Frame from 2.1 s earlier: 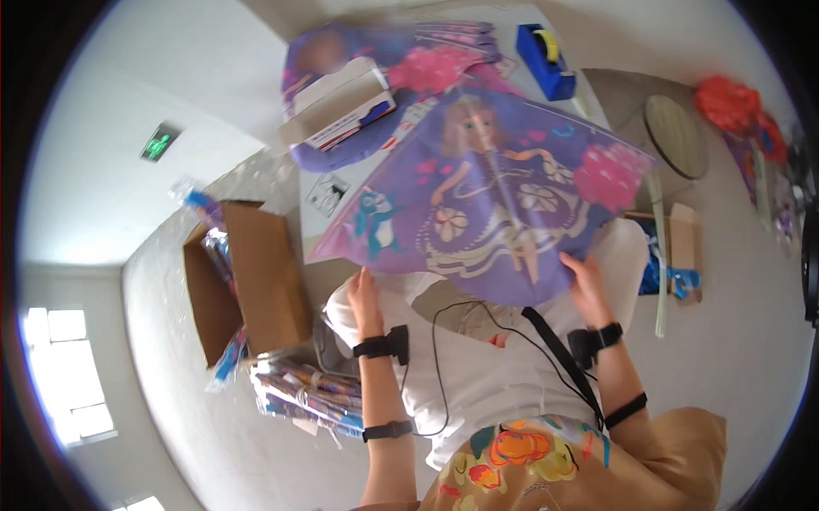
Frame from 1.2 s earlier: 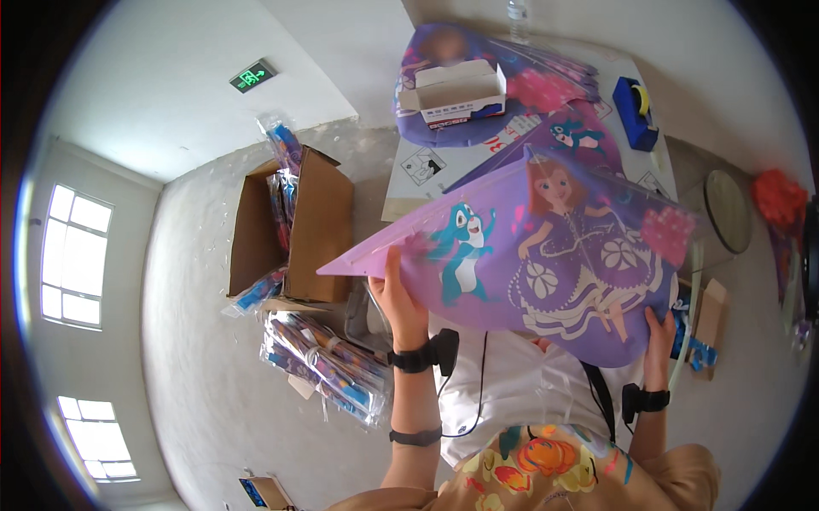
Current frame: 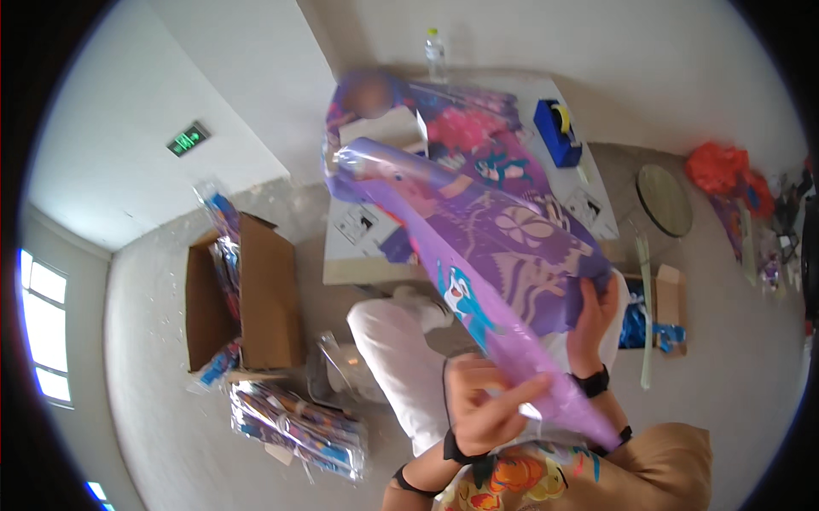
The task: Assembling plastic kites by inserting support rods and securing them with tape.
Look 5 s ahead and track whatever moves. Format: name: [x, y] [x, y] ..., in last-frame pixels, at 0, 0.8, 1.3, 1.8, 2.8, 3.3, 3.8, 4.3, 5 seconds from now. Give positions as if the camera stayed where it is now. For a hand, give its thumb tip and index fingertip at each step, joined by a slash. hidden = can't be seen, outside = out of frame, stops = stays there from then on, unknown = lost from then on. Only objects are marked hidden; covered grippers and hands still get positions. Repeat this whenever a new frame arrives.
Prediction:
purple princess kite sheet: [493, 255] [403, 112] [380, 111] [394, 114] stops
purple princess kite sheet: [512, 179] [512, 179] [512, 179] [512, 179] [512, 179] [512, 179] [512, 179] [512, 179] [484, 155]
left hand: [522, 396]/[536, 372] [245, 167]/[245, 162] [362, 232]/[352, 221] [473, 299]/[472, 285] [455, 265]/[440, 243] [463, 259]/[437, 239] [438, 242]/[423, 229] [448, 236]/[433, 222] [461, 211]/[457, 205]
right hand: [584, 276]/[591, 264] [498, 133]/[509, 127] [412, 137]/[426, 129] [503, 199]/[502, 189] [517, 141]/[513, 132] [510, 207]/[514, 188] [504, 220]/[514, 195] stops

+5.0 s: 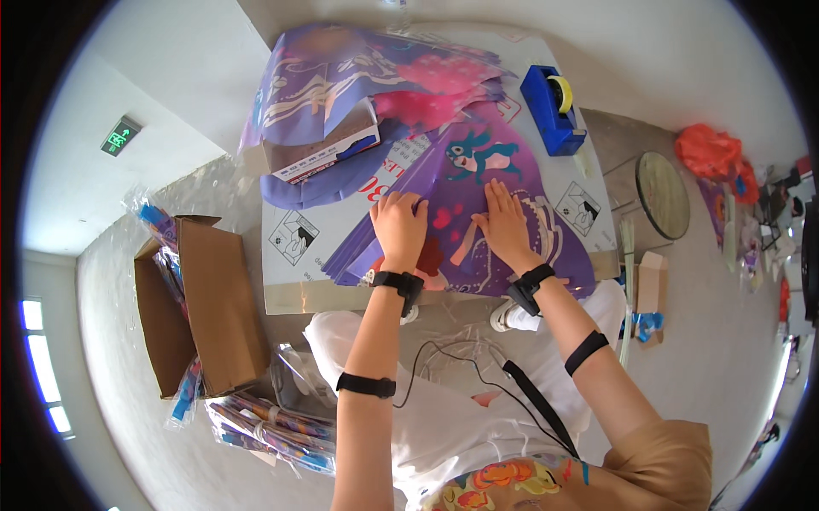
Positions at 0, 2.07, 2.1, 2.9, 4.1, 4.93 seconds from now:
purple princess kite sheet: [463, 224] [522, 437] [521, 436] [545, 437] [493, 228] [472, 234]
left hand: [427, 206]/[422, 199] [516, 442]/[525, 438] [515, 431]/[516, 429] [512, 399]/[509, 401] [453, 81]/[435, 53] [440, 317]/[440, 291]
right hand: [479, 213]/[492, 185] [471, 434]/[485, 409] [474, 435]/[491, 410] [616, 428]/[613, 422] [461, 366]/[458, 354] [467, 259]/[477, 229]

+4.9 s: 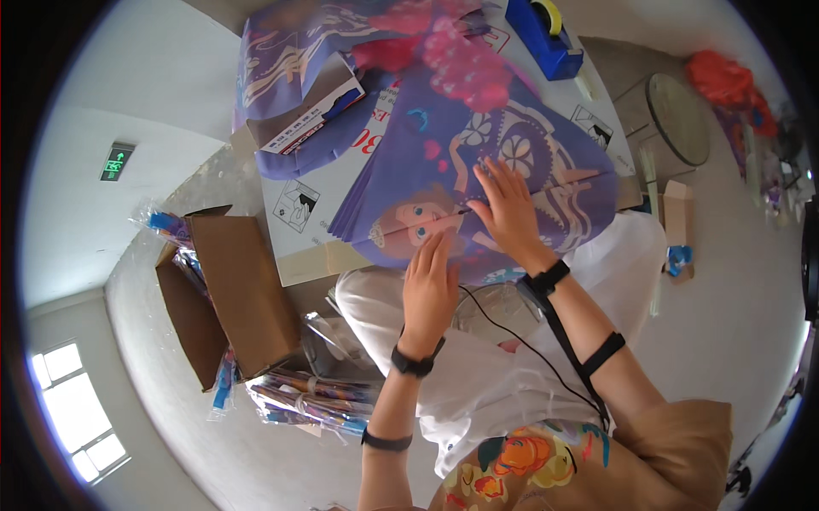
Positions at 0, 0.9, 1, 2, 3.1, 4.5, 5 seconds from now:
purple princess kite sheet: [473, 172] [480, 160] [480, 160] [484, 159] [483, 152] [475, 158] [475, 158]
left hand: [451, 264]/[448, 237] [449, 188]/[439, 159] [449, 188]/[440, 159] [450, 218]/[446, 191] [462, 215]/[440, 186] [306, 269]/[291, 257] [354, 294]/[356, 294]
right hand: [473, 200]/[479, 167] [531, 186]/[534, 161] [534, 188]/[537, 164] [485, 211]/[479, 184] [505, 203]/[510, 172] [598, 155]/[609, 129] [555, 280]/[553, 250]

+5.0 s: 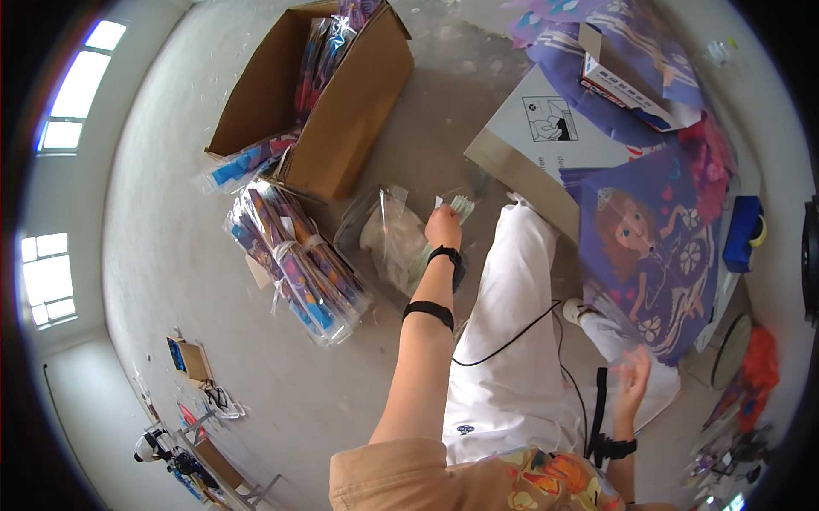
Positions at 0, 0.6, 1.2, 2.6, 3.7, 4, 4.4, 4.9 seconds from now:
thin white support rod: hidden hidden [665, 296] [658, 295] [659, 296] [662, 299] [665, 306] [656, 312]
left hand: [453, 213]/[453, 215] [458, 182]/[456, 177] [707, 214]/[704, 210] [576, 68]/[578, 60] [569, 64]/[570, 57] [581, 57]/[579, 56] [595, 65]/[596, 59] [647, 213]/[650, 186]
right hand: [625, 365]/[640, 346] [609, 358]/[624, 336] [638, 371]/[633, 362] [639, 390]/[637, 386] [641, 388]/[642, 384] [641, 392]/[642, 388] [640, 401]/[642, 397] [643, 415]/[643, 413]

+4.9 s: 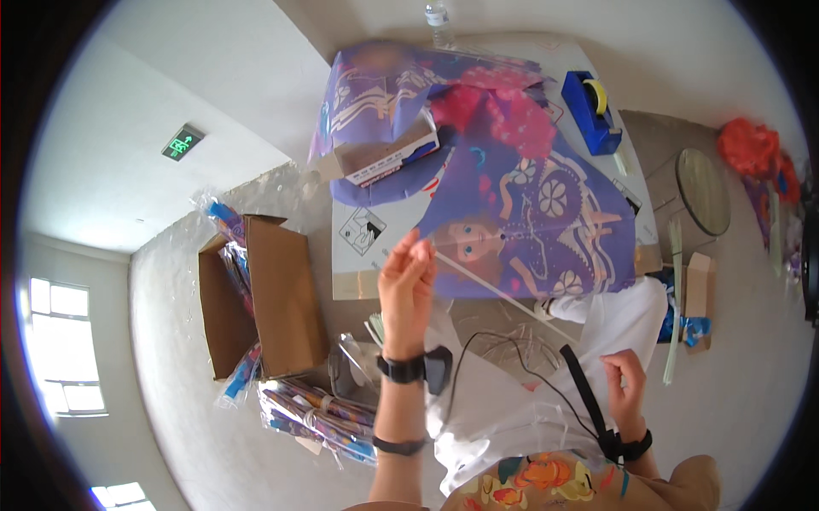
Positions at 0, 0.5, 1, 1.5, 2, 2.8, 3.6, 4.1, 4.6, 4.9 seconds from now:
thin white support rod: [505, 296] [515, 353] [518, 361] [516, 268] [506, 243] [502, 241] stops
left hand: [418, 250]/[413, 226] [420, 336]/[411, 300] [420, 346]/[399, 305] [518, 315]/[506, 282] [457, 274]/[440, 246] [458, 273]/[439, 247] [457, 273]/[440, 247] stops
right hand: [610, 363]/[607, 362] [616, 387]/[613, 389] [624, 391]/[619, 391] [550, 270]/[552, 268] [550, 233]/[550, 232] [533, 236]/[533, 231] [512, 237]/[508, 231] [524, 237]/[519, 233] stops

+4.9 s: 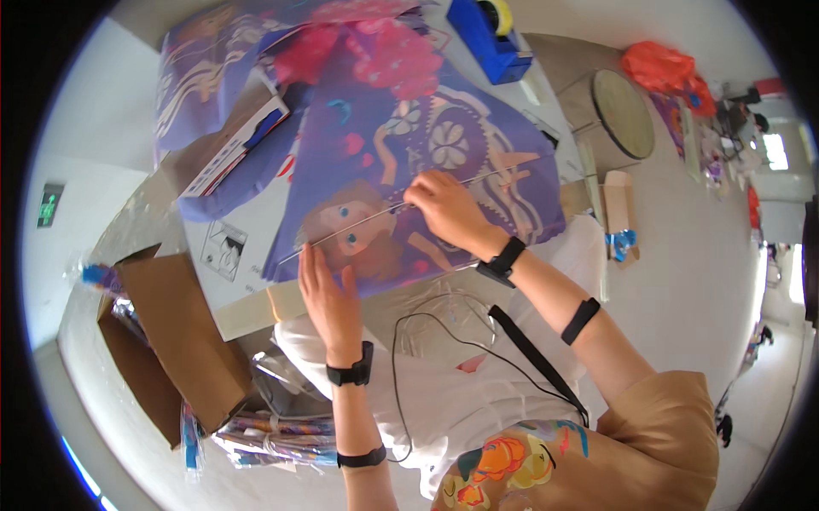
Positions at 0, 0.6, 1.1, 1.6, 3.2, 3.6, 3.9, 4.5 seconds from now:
left hand: [347, 268]/[320, 246] [353, 263]/[322, 240] [352, 264]/[322, 241] [352, 264]/[323, 241] [348, 268]/[318, 243] [556, 287]/[541, 233] [542, 138]/[540, 127] [513, 147]/[509, 138]
right hand: [425, 201]/[417, 200] [431, 197]/[423, 198] [427, 197]/[421, 198] [428, 197]/[422, 198] [427, 199]/[418, 197] [525, 94]/[529, 81] [523, 36]/[526, 49] [524, 34]/[521, 47]

